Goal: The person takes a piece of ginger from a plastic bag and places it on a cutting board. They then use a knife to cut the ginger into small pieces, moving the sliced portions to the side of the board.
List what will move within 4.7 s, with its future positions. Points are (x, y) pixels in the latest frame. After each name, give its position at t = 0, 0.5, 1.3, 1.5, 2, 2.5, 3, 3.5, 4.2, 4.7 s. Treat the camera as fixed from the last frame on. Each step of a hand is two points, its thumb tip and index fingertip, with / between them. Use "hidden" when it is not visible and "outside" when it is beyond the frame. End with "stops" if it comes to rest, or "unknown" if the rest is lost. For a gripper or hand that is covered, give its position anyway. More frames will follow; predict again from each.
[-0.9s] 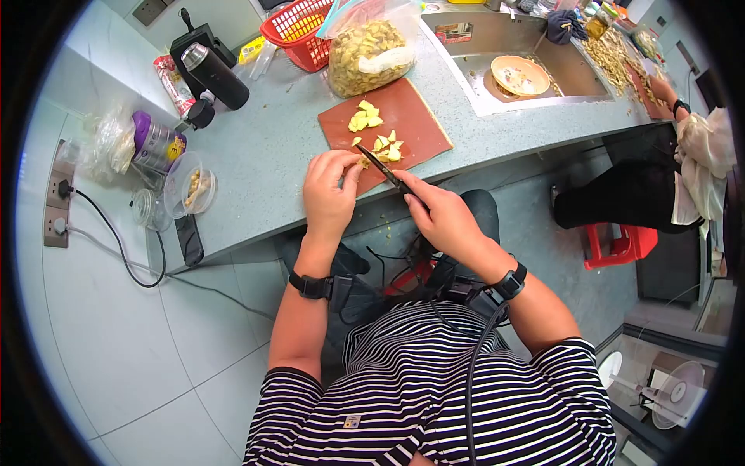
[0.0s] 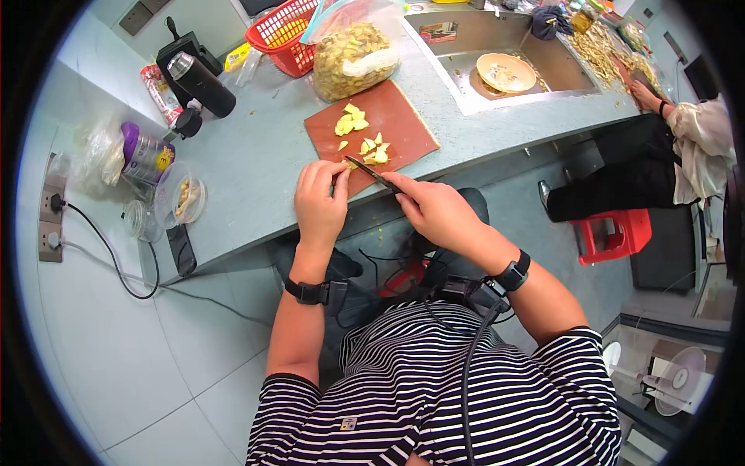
black kitchen knife: (375, 175) (380, 164) (370, 175) (365, 172) (359, 169) (365, 177) (357, 173) (354, 168) (364, 177) (352, 171)
right hand: (400, 201)/(386, 173) (404, 189)/(392, 162) (398, 201)/(382, 174) (395, 200)/(381, 175) (382, 195)/(370, 170) (392, 204)/(378, 177) (382, 201)/(372, 176) (377, 195)/(367, 171) (389, 207)/(379, 181) (371, 195)/(365, 176)

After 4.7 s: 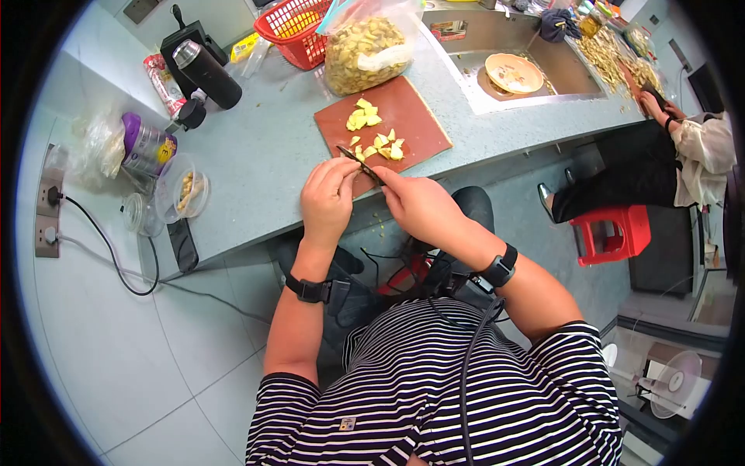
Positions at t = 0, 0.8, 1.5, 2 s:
black kitchen knife: (364, 168) (377, 177) (366, 171) (375, 179)
right hand: (384, 193)/(378, 173) (401, 206)/(393, 183) (388, 198)/(383, 177) (397, 206)/(390, 185)

